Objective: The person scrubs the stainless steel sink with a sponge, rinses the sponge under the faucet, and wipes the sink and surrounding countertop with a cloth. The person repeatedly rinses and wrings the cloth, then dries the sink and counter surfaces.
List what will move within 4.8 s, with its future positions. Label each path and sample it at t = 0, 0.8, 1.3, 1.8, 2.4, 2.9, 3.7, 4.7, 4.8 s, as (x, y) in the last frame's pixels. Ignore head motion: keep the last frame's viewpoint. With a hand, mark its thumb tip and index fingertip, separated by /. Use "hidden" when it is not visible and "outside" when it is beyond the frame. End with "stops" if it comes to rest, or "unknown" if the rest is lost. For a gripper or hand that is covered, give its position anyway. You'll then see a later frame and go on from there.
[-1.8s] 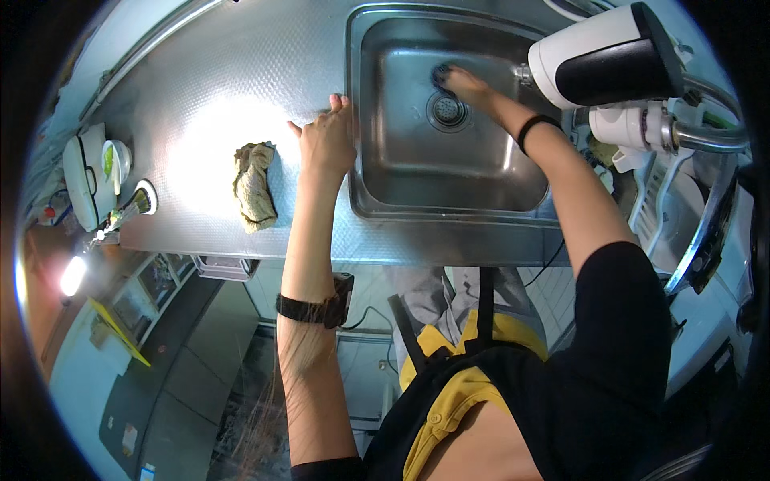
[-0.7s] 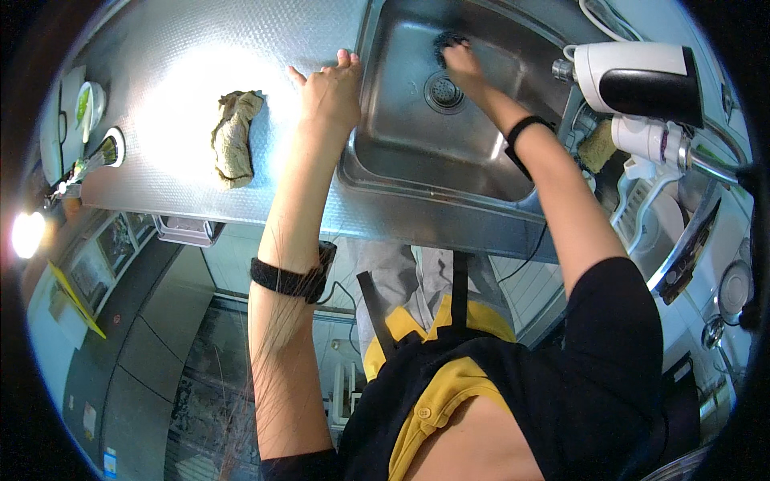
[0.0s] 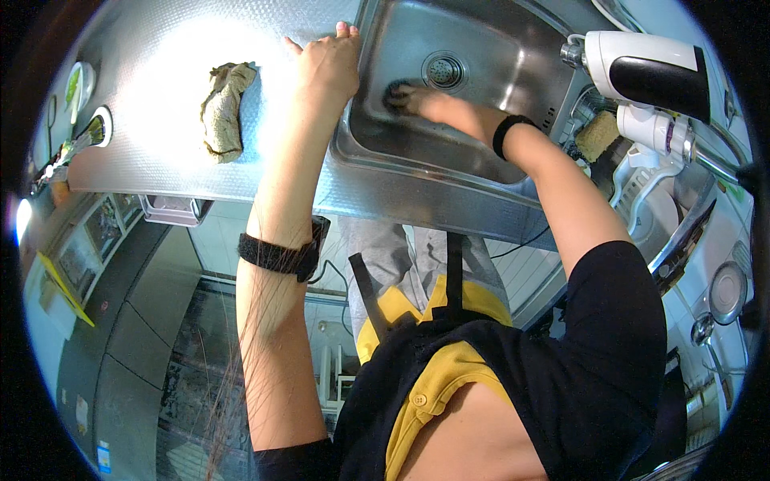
steel wool scrubber: (397, 96) (437, 89) (446, 88) (534, 129) (614, 77) (553, 101) (557, 79) (567, 78) (569, 77)
left hand: (347, 53)/(355, 29) (346, 51)/(359, 23) (347, 55)/(356, 23) (393, 63)/(378, 31) (457, 68)/(484, 72) (496, 73)/(504, 65) (532, 85)/(532, 73) (546, 89)/(543, 83) (548, 88)/(545, 82)
right hand: (412, 109)/(400, 108) (451, 110)/(452, 108) (460, 106)/(460, 104) (548, 140)/(538, 125) (625, 86)/(632, 65) (564, 104)/(565, 84) (567, 84)/(569, 62) (594, 73)/(574, 63) (599, 72)/(577, 61)

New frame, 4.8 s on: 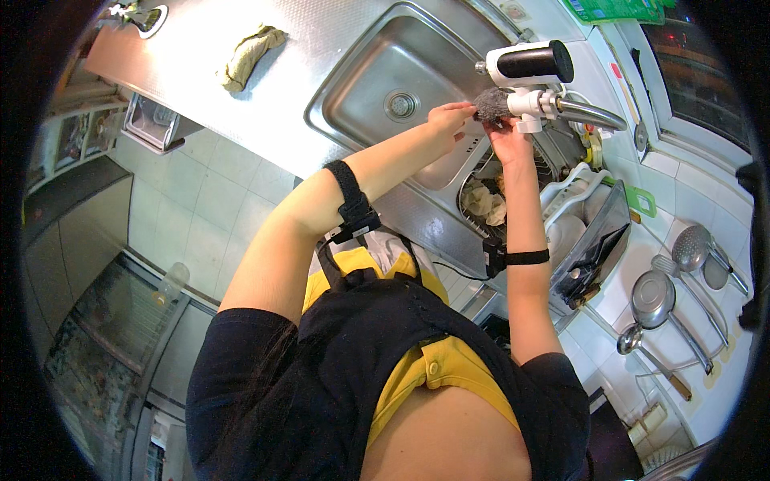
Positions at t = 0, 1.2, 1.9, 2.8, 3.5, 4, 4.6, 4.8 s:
steel wool scrubber: (491, 106) (487, 107) (475, 113) (470, 115) (469, 117) (472, 118) (482, 115) (464, 130)
left hand: (473, 109)/(472, 106) (462, 112)/(468, 103) (479, 98)/(473, 103) (471, 105)/(464, 108) (476, 109)/(469, 111) (476, 113)/(470, 112) (466, 111)/(461, 104) (415, 104)/(416, 99)
right hand: (515, 104)/(501, 99) (495, 109)/(500, 99) (476, 107)/(494, 100) (488, 104)/(491, 97) (499, 107)/(494, 103) (484, 111)/(484, 108) (479, 115)/(487, 109) (465, 135)/(472, 127)

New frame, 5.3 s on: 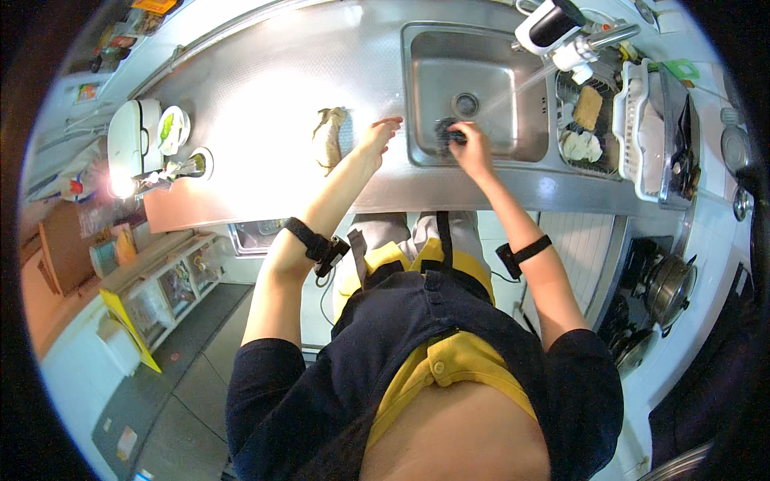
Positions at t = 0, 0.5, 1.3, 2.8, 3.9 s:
steel wool scrubber: (449, 132) (406, 90) (390, 183) (455, 157) (529, 155)
left hand: (397, 124)/(403, 121) (348, 138)/(355, 132) (362, 127)/(371, 124) (359, 135)/(368, 130) (406, 129)/(416, 125)
right hand: (453, 141)/(452, 128) (401, 99)/(399, 90) (396, 194)/(388, 184) (460, 166)/(454, 162) (531, 160)/(528, 156)

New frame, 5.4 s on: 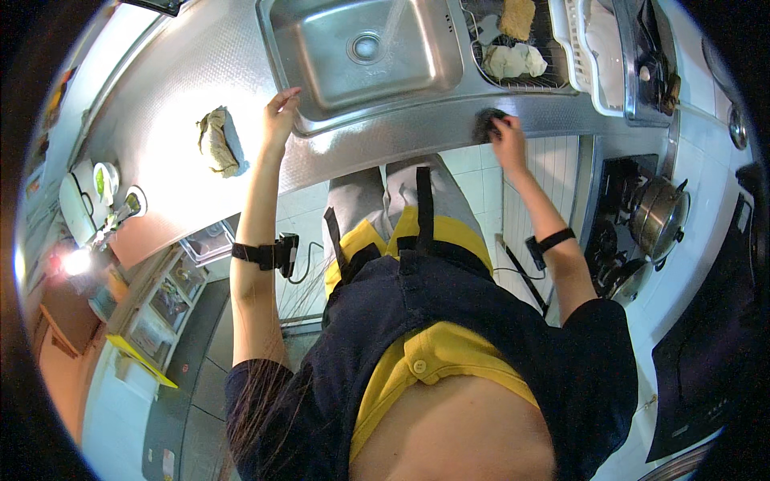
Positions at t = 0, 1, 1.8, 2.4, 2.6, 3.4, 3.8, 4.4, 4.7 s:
steel wool scrubber: (488, 124) (274, 181) (437, 98) outside outside outside outside (469, 8) (432, 67)
left hand: (293, 98)/(299, 91) (222, 159)/(226, 149) (246, 147)/(252, 137) (286, 107)/(295, 96) (276, 129)/(281, 119) (288, 96)/(294, 89) (289, 84)/(294, 75) (306, 93)/(300, 86) (316, 101)/(292, 83)
right hand: (492, 132)/(494, 118) (285, 194)/(272, 190) (441, 107)/(438, 95) outside outside outside outside (469, 11)/outside (439, 82)/(431, 82)

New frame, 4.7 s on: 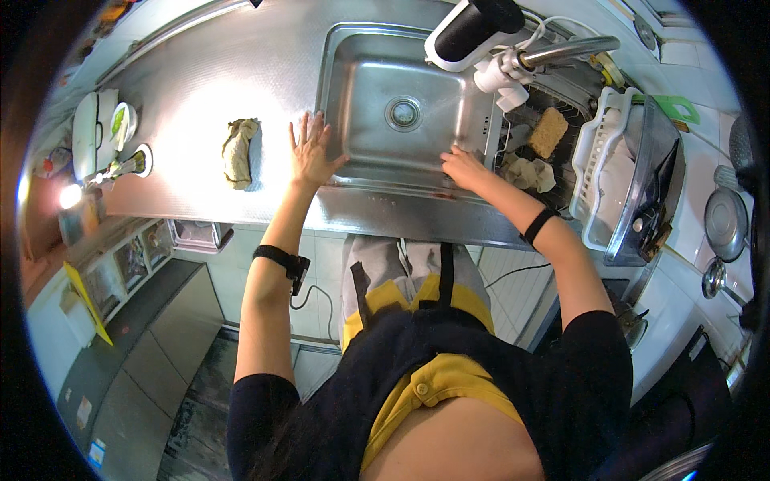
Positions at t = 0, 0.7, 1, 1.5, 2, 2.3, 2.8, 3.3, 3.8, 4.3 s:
steel wool scrubber: (455, 156) (465, 159) (445, 188) (398, 180) (437, 160) (450, 194) (426, 121) (456, 103) (407, 145) (381, 105)
left hand: (343, 154)/(328, 126) (334, 148)/(334, 118) (333, 149)/(332, 119) (333, 147)/(331, 121) (333, 147)/(330, 120) (333, 146)/(330, 120) (332, 146)/(328, 120) (332, 146)/(328, 125) (322, 141)/(326, 120) (317, 151)/(322, 130)
right hand: (455, 173)/(448, 170) (467, 155)/(458, 156) (445, 185)/(441, 182) (404, 178)/(394, 179) (442, 161)/(434, 159) (453, 197)/(447, 195) (429, 118)/(423, 113) (468, 91)/(456, 94) (408, 145)/(402, 135) (381, 120)/(380, 109)

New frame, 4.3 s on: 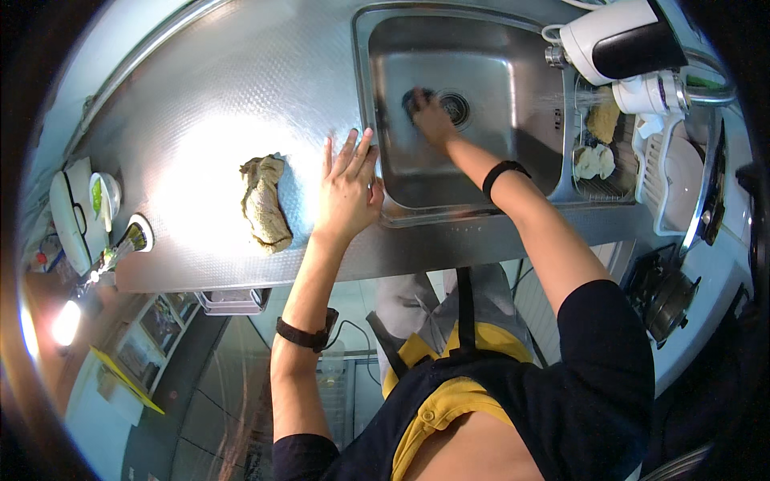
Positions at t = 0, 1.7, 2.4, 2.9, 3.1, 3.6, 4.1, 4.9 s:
steel wool scrubber: (416, 102) (516, 135) (373, 107) (410, 28) (356, 4) (396, 70) (539, 91) (585, 118)
left hand: (374, 182)/(373, 152) (387, 178)/(372, 141) (317, 181)/(328, 147) (269, 190)/(280, 162) (260, 204)/(269, 174) (268, 234)/(272, 208) (402, 203)/(419, 175) (495, 166)/(501, 145)
right hand: (421, 120)/(416, 107) (527, 144)/(521, 142) (357, 122)/(362, 101) (402, 29)/(404, 13) (365, 24)/(358, 7) (410, 67)/(406, 48) (551, 86)/(535, 80) (587, 128)/(581, 110)

